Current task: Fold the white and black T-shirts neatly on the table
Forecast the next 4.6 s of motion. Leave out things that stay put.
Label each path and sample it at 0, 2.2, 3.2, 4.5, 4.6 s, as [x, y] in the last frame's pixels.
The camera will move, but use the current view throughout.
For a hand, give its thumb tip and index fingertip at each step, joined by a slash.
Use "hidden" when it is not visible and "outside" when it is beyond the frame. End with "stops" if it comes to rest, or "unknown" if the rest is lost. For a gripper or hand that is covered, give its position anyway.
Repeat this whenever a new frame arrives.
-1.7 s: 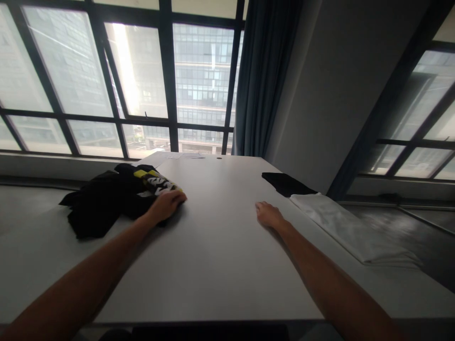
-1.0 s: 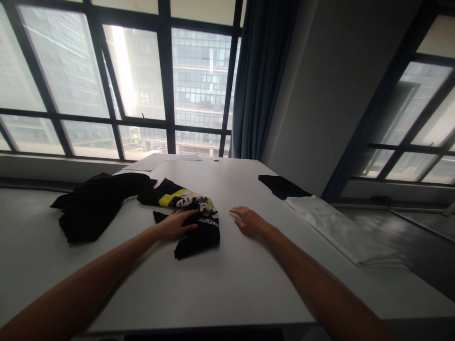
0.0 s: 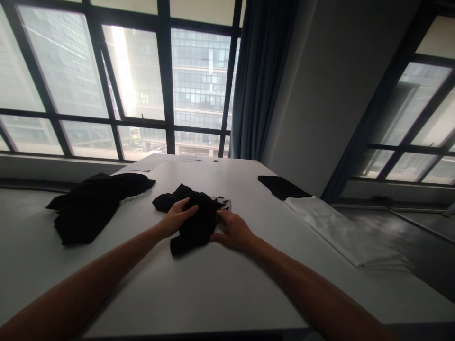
black T-shirt with white and yellow print: [197, 217] [204, 240] [208, 215] [219, 207] [219, 208]
left hand: [197, 206]/[201, 203] [160, 208]/[155, 214] [185, 199]/[180, 192] [154, 239]/[160, 230] [153, 241]/[163, 230]
right hand: [210, 237]/[212, 216] [262, 210]/[260, 210] [244, 205]/[253, 195] [295, 228]/[289, 224] [295, 228]/[288, 223]

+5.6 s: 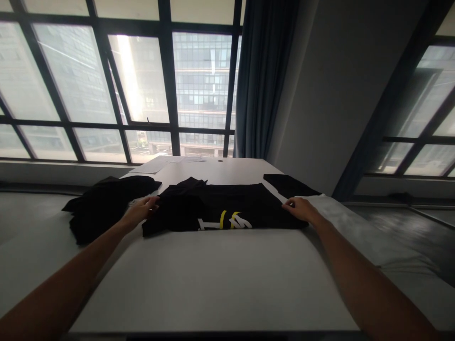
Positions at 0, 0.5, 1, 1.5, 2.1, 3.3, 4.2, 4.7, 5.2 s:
black T-shirt with white and yellow print: [220, 208] [221, 208] [222, 210] [217, 209] [222, 220] [222, 215] [223, 223] [223, 229] [228, 236]
left hand: [160, 199]/[160, 201] [160, 210]/[159, 204] [165, 211]/[168, 195] [158, 222]/[160, 215] [164, 217]/[161, 214] [181, 232]/[186, 216] [177, 224]/[178, 213] [182, 199]/[177, 205] [192, 191]/[198, 183]
right hand: [282, 207]/[286, 208] [287, 205]/[286, 198] [288, 208]/[282, 198] [283, 212]/[286, 204] [290, 220]/[287, 209] [270, 220]/[270, 208] [269, 216]/[270, 208] [271, 208]/[274, 208] [271, 203]/[267, 195]

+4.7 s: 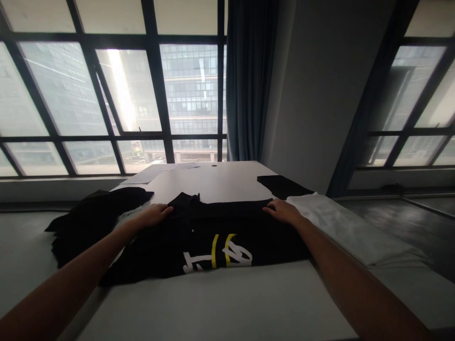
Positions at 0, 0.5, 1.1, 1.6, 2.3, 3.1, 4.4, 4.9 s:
black T-shirt with white and yellow print: [217, 237] [224, 242] [219, 220] [216, 225] [217, 225] [210, 225] [212, 215] [208, 218]
left hand: [173, 209]/[169, 214] [185, 199]/[191, 190] [169, 184]/[175, 179] [156, 219]/[165, 217] [174, 230]/[175, 219] [166, 231]/[159, 223] [153, 229]/[149, 222] [142, 233]/[132, 236]
right hand: [265, 210]/[268, 210] [265, 205]/[260, 198] [273, 201]/[270, 199] [280, 211]/[273, 210] [270, 216]/[267, 211] [261, 213]/[261, 209] [274, 212]/[276, 206] [284, 216]/[282, 212]

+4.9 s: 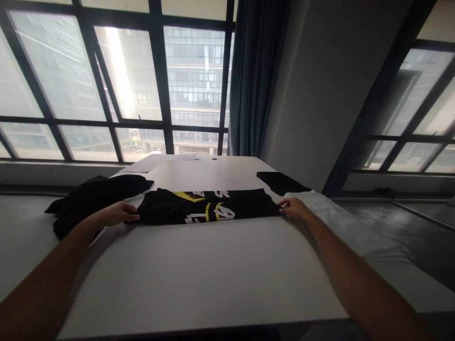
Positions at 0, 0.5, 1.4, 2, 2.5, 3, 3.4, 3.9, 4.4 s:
black T-shirt with white and yellow print: [208, 207] [208, 208] [221, 213] [206, 224] [207, 228] [204, 217] [205, 214] [209, 211] [207, 209]
left hand: [142, 218]/[132, 221] [138, 217]/[133, 217] [186, 223]/[190, 212] [164, 198]/[174, 193] [192, 192]/[183, 189] [204, 184]/[201, 179] [188, 189]/[185, 185] [186, 226]/[195, 222] [186, 233]/[188, 237]
right hand: [281, 210]/[279, 206] [284, 211]/[282, 207] [276, 222]/[277, 218] [262, 213]/[259, 211] [249, 213]/[246, 211] [247, 214]/[244, 211] [246, 216]/[240, 210] [241, 224]/[232, 225] [238, 222]/[234, 225]

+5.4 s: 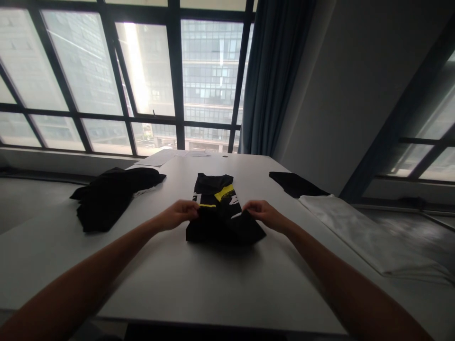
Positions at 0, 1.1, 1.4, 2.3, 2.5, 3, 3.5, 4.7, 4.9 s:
black T-shirt with white and yellow print: [219, 210] [218, 206] [218, 207] [218, 205] [217, 205] [220, 224] [220, 223] [215, 209] [214, 211]
left hand: [199, 214]/[200, 218] [197, 220]/[197, 212] [198, 225]/[198, 219] [208, 232]/[214, 218] [201, 229]/[208, 224] [209, 230]/[217, 223] [190, 227]/[201, 217] [194, 204]/[194, 207] [199, 215]/[192, 206]
right hand: [243, 212]/[242, 214] [242, 219]/[240, 218] [245, 221]/[241, 219] [236, 240]/[229, 219] [239, 230]/[234, 228] [232, 230]/[226, 218] [249, 223]/[237, 214] [240, 201]/[238, 199] [237, 212]/[234, 203]

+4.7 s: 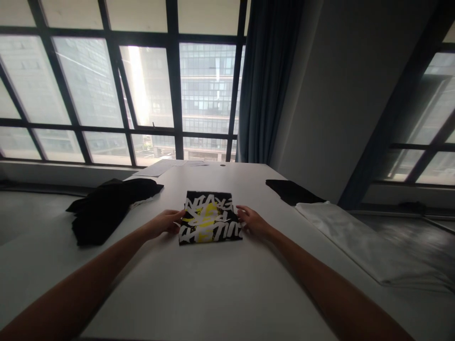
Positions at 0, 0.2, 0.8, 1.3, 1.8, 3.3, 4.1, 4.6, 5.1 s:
black T-shirt with white and yellow print: [210, 219] [210, 220] [208, 220] [206, 228] [208, 227] [231, 246] [253, 189] [293, 185] [293, 190]
left hand: [189, 214]/[189, 217] [194, 225]/[188, 216] [204, 227]/[207, 215] [203, 225]/[204, 216] [193, 220]/[193, 211] [202, 241]/[213, 230] [192, 240]/[202, 225] [195, 229]/[203, 224] [172, 208]/[170, 202]
right hand: [236, 210]/[234, 207] [233, 221]/[230, 211] [219, 228]/[216, 215] [223, 223]/[217, 217] [224, 224]/[226, 213] [242, 221]/[244, 222] [263, 174]/[260, 170] [303, 173]/[313, 170] [265, 206]/[266, 203]

